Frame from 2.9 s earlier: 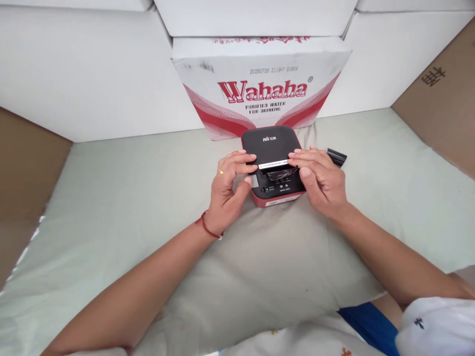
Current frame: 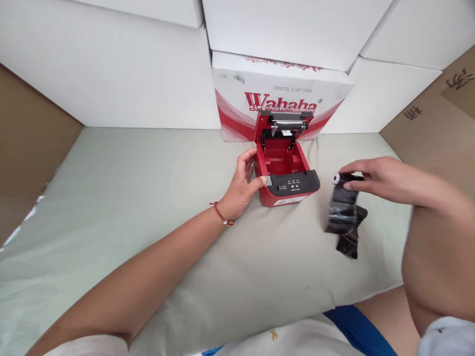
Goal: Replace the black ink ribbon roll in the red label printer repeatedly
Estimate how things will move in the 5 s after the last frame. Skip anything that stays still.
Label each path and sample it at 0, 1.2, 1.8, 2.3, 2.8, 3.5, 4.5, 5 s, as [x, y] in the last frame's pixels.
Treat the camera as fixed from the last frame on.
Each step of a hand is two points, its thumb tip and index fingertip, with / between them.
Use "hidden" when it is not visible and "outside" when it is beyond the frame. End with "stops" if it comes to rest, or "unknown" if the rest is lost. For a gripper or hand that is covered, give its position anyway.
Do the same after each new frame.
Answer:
black hinged lid of red label printer: [284, 125] [284, 125] [281, 123] [281, 151] [282, 151] [285, 123] stops
black ink ribbon roll: [345, 193] [280, 173] [280, 169] [289, 183] [288, 183] [288, 183] [285, 172] [287, 156]
left hand: [267, 179]/[257, 151] [276, 197]/[277, 173] [275, 200]/[294, 193] [277, 202]/[292, 193] [266, 186]/[271, 161] [266, 175]/[252, 141] [269, 178]/[258, 148] [271, 176]/[259, 149]
right hand: [341, 181]/[335, 175] [304, 193]/[290, 190] [303, 107]/[293, 97] [296, 168]/[289, 168] [298, 170]/[288, 169] [303, 208]/[292, 189] [284, 164]/[281, 159] [293, 160]/[292, 153]

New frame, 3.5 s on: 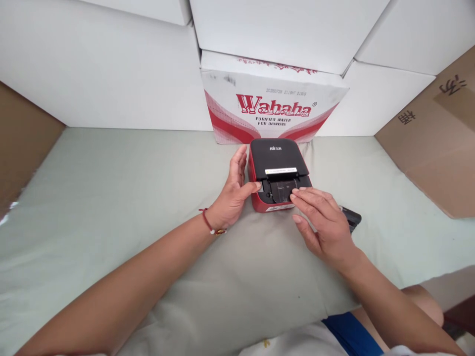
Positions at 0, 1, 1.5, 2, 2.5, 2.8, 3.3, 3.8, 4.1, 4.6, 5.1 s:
black ink ribbon roll: [282, 191] [279, 178] [280, 163] [296, 251] stops
black ink ribbon roll: [351, 219] [351, 219] [351, 219] [351, 219] [357, 238] [332, 219] [275, 166] [273, 173] [274, 171] [270, 179] [278, 181]
left hand: [259, 181]/[246, 145] [262, 183]/[252, 152] [264, 182]/[253, 153] [262, 184]/[252, 153] [261, 183]/[252, 154] [261, 182]/[252, 154] [261, 183]/[253, 154] [262, 182]/[252, 155] [262, 182]/[252, 154] [260, 181]/[254, 156] [276, 217]/[298, 207]
right hand: [296, 216]/[284, 197] [279, 168]/[276, 163] [287, 165]/[287, 158] [340, 208]/[336, 202] [360, 236]/[357, 221] [338, 209]/[322, 194] [277, 161]/[269, 150] [296, 177]/[283, 170] [280, 161]/[272, 159] [288, 191]/[273, 187] [303, 217]/[288, 204]

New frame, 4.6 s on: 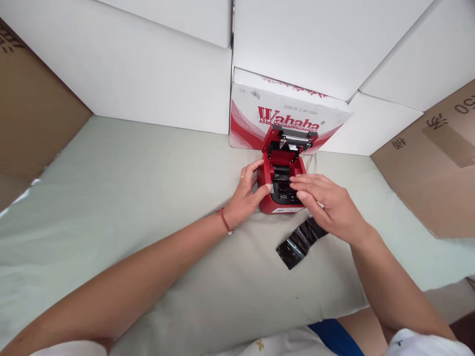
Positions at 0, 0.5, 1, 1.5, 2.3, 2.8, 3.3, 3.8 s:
black hinged lid of red label printer: [291, 138] [291, 138] [289, 139] [288, 164] [292, 137] stops
black ink ribbon roll: [283, 182] [289, 185] [287, 182] [290, 189] [299, 193] [296, 186] [285, 182] [299, 175]
left hand: [270, 184]/[267, 161] [282, 218]/[304, 210] [283, 218]/[298, 210] [281, 218]/[301, 213] [271, 186]/[262, 157] [272, 186]/[265, 153] [269, 186]/[264, 161] [270, 187]/[265, 162]
right hand: [298, 194]/[284, 189] [309, 219]/[296, 206] [301, 134]/[290, 131] [296, 183]/[290, 179] [303, 217]/[296, 200] [303, 214]/[292, 203] [292, 174]/[285, 175] [302, 177]/[301, 167]

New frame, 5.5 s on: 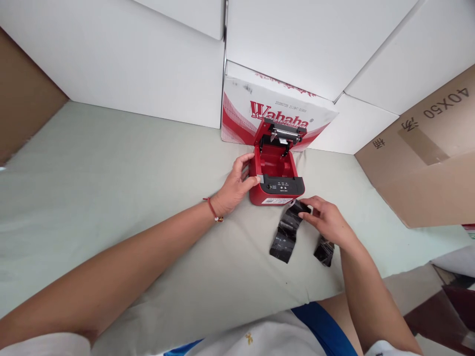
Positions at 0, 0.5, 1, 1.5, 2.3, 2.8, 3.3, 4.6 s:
black hinged lid of red label printer: [282, 133] [282, 133] [282, 133] [282, 133] [278, 134] [277, 155] [276, 156] [280, 132]
black ink ribbon roll: [292, 220] [288, 173] [278, 173] [278, 179] [275, 176] [283, 185] [283, 183] [272, 171]
left hand: [261, 178]/[255, 156] [261, 178]/[256, 157] [261, 178]/[256, 156] [260, 179]/[256, 158] [271, 209]/[293, 201] [271, 206]/[290, 201] [252, 188]/[269, 176] [249, 179]/[265, 182]
right hand: [301, 212]/[297, 204] [290, 167]/[280, 157] [276, 162]/[270, 152] [288, 215]/[285, 189] [281, 123]/[282, 146] [293, 178]/[277, 173] [300, 175]/[281, 175] [286, 193]/[272, 181]

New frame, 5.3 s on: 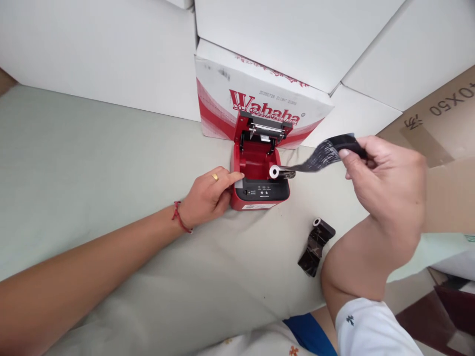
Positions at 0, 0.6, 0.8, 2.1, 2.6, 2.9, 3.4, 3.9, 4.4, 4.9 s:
black hinged lid of red label printer: [264, 127] [264, 127] [264, 127] [264, 127] [260, 128] [260, 128] [256, 154] [255, 154] [257, 127] [257, 127]
black ink ribbon roll: [291, 170] [287, 209] stops
black ink ribbon roll: [316, 244] [316, 244] [316, 244] [255, 168] [255, 177] [256, 178] [261, 184] [261, 184] [257, 190] [261, 190]
left hand: [224, 188]/[245, 179] [226, 189]/[248, 179] [226, 188]/[248, 179] [234, 194]/[255, 190] [230, 192]/[257, 194] [236, 197]/[255, 201] [233, 201]/[252, 199] [219, 188]/[241, 161] [225, 186]/[246, 186] [220, 177]/[242, 185]
right hand: [344, 152]/[336, 153] [326, 190]/[314, 187] [333, 213]/[329, 208] [261, 162]/[256, 153] [281, 127]/[274, 121] [272, 137]/[266, 124] [281, 170]/[261, 177] [285, 176]/[265, 185] [291, 188]/[267, 202] [295, 193]/[271, 209]

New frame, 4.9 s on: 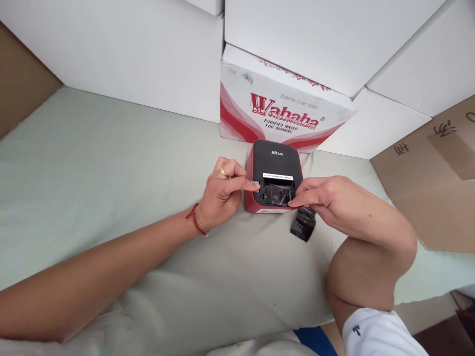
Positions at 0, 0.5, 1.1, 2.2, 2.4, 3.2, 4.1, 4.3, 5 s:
black ink ribbon roll: [304, 223] [304, 223] [304, 223] [312, 207] [330, 201] [273, 166] [280, 192] stops
black ink ribbon roll: [278, 195] [272, 182] [315, 167] [342, 217] stops
left hand: [238, 179]/[260, 188] [240, 182]/[256, 192] [240, 188]/[254, 176] [241, 189]/[255, 177] [241, 189]/[256, 176] [262, 215]/[286, 212] [256, 207]/[275, 197] [239, 192]/[262, 171] [240, 190]/[262, 182]
right hand: [314, 200]/[287, 215] [295, 200]/[283, 181] [393, 143]/[386, 148] [318, 199]/[311, 190] [334, 198]/[321, 188] [274, 163]/[265, 153] [289, 178]/[277, 176] [293, 177]/[277, 177] [294, 186]/[280, 183]

